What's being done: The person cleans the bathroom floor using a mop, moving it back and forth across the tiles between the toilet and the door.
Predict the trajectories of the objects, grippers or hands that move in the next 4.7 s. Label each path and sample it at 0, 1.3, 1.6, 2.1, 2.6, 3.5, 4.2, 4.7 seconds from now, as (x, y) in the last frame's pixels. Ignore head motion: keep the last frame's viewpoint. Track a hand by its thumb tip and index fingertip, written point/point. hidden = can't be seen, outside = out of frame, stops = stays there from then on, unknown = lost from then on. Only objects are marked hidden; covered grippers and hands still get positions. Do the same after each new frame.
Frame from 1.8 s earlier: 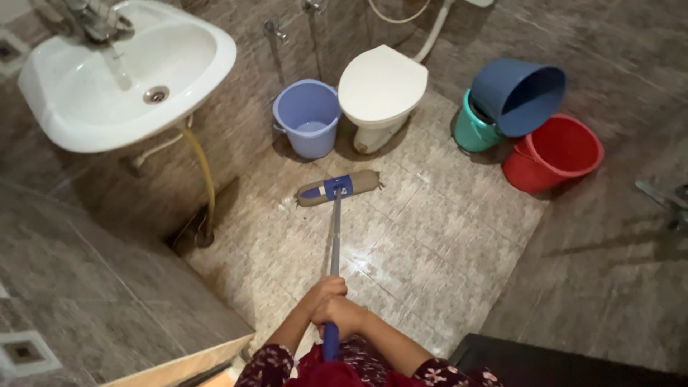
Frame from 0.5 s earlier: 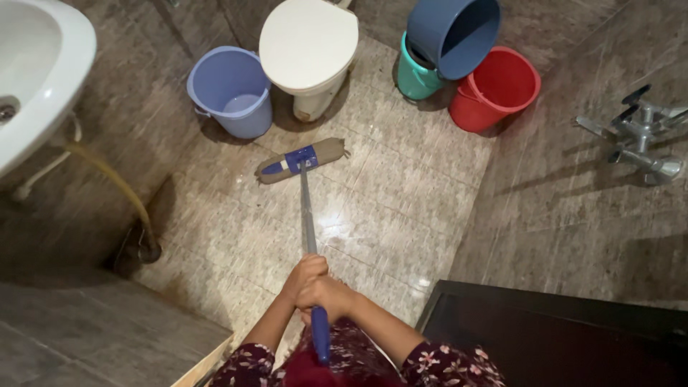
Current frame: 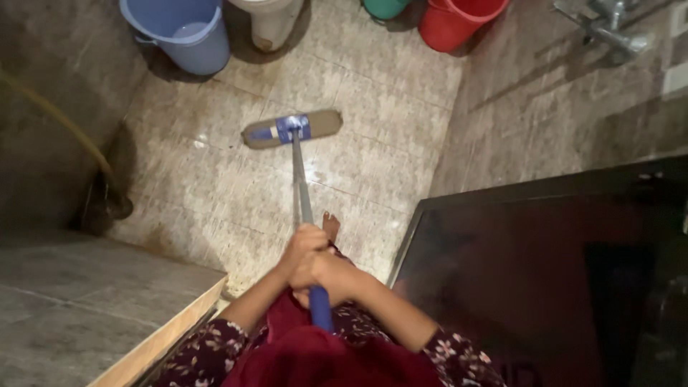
flat mop with grey and blue handle: (295, 132) (339, 123) (336, 162) (364, 93) (366, 95) (381, 66) (338, 134) (351, 99)
left hand: (332, 248)/(318, 249) (347, 257)/(344, 254) (351, 296)/(347, 292) (359, 223)/(355, 219) (356, 235)/(355, 233) (367, 206)/(369, 204) (359, 256)/(357, 253) (375, 225)/(362, 226)
right hand: (304, 297)/(314, 294) (320, 289)/(330, 286) (315, 322)/(326, 319) (329, 234)/(341, 238) (330, 252)/(341, 253) (342, 223)/(353, 227) (335, 283)/(354, 286) (354, 255)/(364, 249)

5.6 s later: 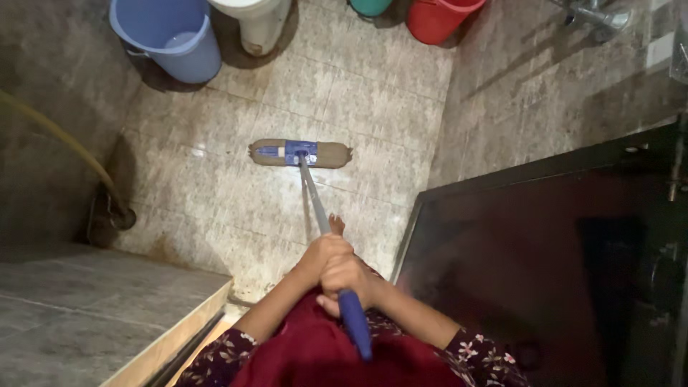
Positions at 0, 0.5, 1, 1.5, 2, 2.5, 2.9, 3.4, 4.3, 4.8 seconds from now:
flat mop with grey and blue handle: (302, 157) (318, 102) (326, 74) (290, 159) (313, 104) (296, 130) (305, 152) (294, 96) (289, 131) (281, 81)
left hand: (347, 258)/(343, 256) (360, 225)/(354, 226) (376, 216)/(375, 214) (346, 258)/(335, 260) (359, 221)/(352, 220) (349, 236)/(341, 235) (367, 251)/(353, 254) (355, 218)/(346, 217) (364, 232)/(350, 235) (350, 213)/(344, 212)
right hand: (322, 297)/(342, 294) (339, 256)/(356, 251) (365, 250)/(373, 243) (320, 309)/(341, 302) (347, 255)/(363, 249) (339, 276)/(353, 268) (346, 305)/(366, 294) (350, 257)/(356, 249) (343, 278)/(363, 266) (350, 253)/(352, 247)

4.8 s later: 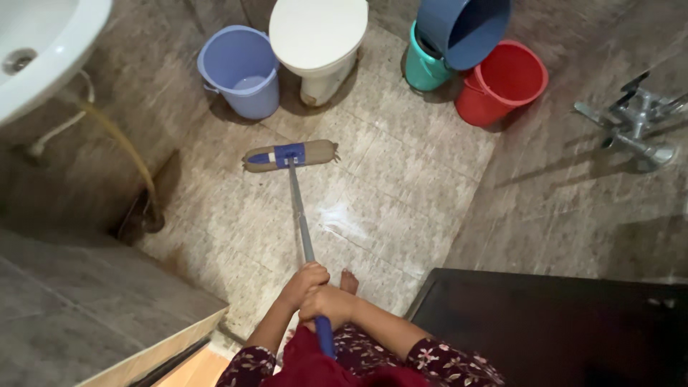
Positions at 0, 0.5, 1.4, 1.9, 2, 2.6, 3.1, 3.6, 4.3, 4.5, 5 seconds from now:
flat mop with grey and blue handle: (290, 159) (280, 228) (271, 172) (270, 222) (272, 213) (270, 164) (259, 232) (268, 193) (264, 199) (264, 224) (272, 176)
left hand: (327, 286)/(323, 284) (330, 324)/(322, 323) (316, 287)/(313, 283) (316, 308)/(315, 307) (318, 313)/(311, 313) (312, 280)/(308, 277) (313, 318)/(310, 314) (328, 294)/(318, 297) (310, 302)/(304, 297) (313, 315)/(310, 314) (316, 286)/(312, 284)
right hand: (314, 329)/(317, 324) (294, 379)/(315, 371) (300, 329)/(308, 321) (276, 360)/(297, 352) (272, 365)/(293, 358) (293, 321)/(302, 311) (272, 367)/(293, 362) (290, 338)/(309, 332) (281, 345)/(295, 338) (274, 369)/(295, 360) (292, 328)/(304, 322)

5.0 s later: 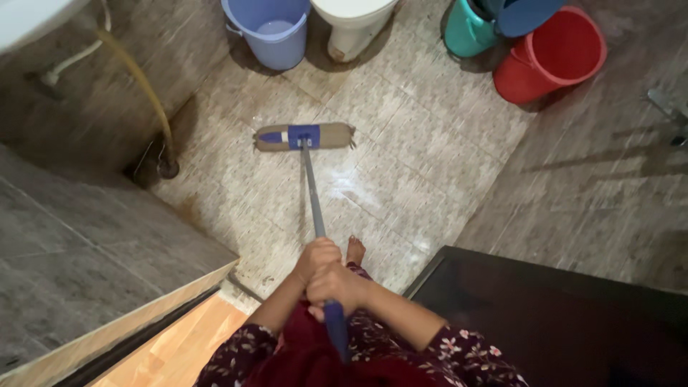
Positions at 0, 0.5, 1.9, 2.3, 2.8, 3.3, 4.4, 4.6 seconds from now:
flat mop with grey and blue handle: (304, 140) (297, 140) (281, 186) (265, 225) (291, 183) (330, 219) (294, 195) (304, 195)
left hand: (340, 264)/(335, 261) (330, 273)/(324, 267) (323, 293)/(319, 285) (316, 323)/(310, 312) (344, 289)/(337, 283) (388, 279)/(382, 276) (355, 280)/(354, 277) (368, 298)/(359, 291)
right hand: (315, 310)/(329, 305) (314, 318)/(322, 311) (297, 350)/(310, 342) (272, 386)/(290, 377) (318, 336)/(331, 327) (369, 327)/(381, 316) (341, 350)/(358, 341) (359, 353)/(371, 338)

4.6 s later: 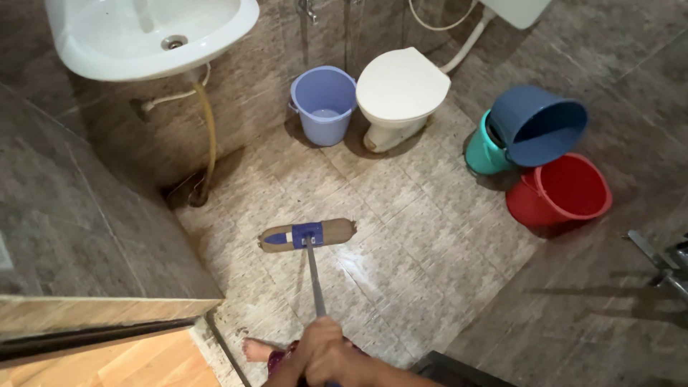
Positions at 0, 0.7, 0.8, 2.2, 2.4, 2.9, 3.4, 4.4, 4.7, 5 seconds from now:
flat mop with grey and blue handle: (308, 238) (296, 212) (296, 222) (285, 225) (291, 220) (283, 191) (278, 226) (281, 210) (293, 224) (289, 202)
left hand: (339, 350)/(332, 342) (327, 331)/(322, 330) (328, 342)/(323, 340) (333, 339)/(332, 338) (336, 338)/(332, 336) (321, 293)/(316, 292) (331, 322)/(328, 320) (320, 321)/(316, 316) (320, 351)/(315, 345) (315, 314)/(312, 310)
right hand: outside/(334, 381) outside/(317, 381) outside outside/(324, 383) (314, 381)/(319, 376) (299, 335)/(308, 327) (297, 376)/(312, 365) (294, 365)/(306, 357) (290, 386)/(311, 379) (287, 357)/(304, 350)

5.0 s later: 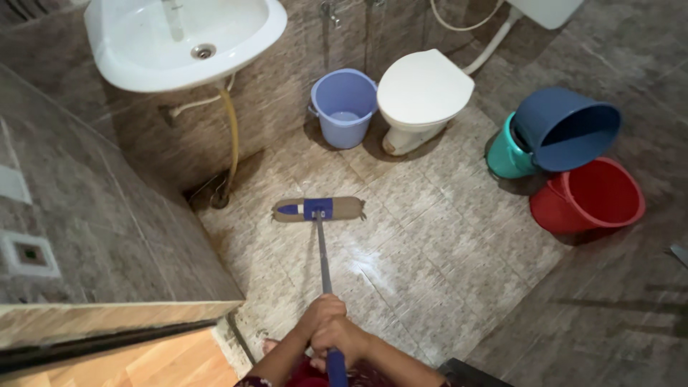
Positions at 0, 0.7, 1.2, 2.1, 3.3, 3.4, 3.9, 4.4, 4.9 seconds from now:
flat mop with grey and blue handle: (318, 212) (338, 254) (323, 233) (323, 225) (318, 214) (317, 209) (312, 205) (329, 225) (316, 202)
left hand: (341, 322)/(338, 318) (361, 350)/(360, 348) (348, 337)/(346, 333) (356, 340)/(356, 333) (350, 330)/(351, 321) (350, 317)/(348, 315) (344, 331)/(341, 330) (359, 337)/(360, 333) (345, 323)/(343, 322)
right hand: (317, 362)/(333, 356) outside (328, 383)/(347, 376) (332, 384)/(348, 375) (341, 369)/(351, 359) (332, 351)/(347, 345) (335, 373)/(337, 369) (345, 380)/(353, 373) (332, 364)/(338, 355)

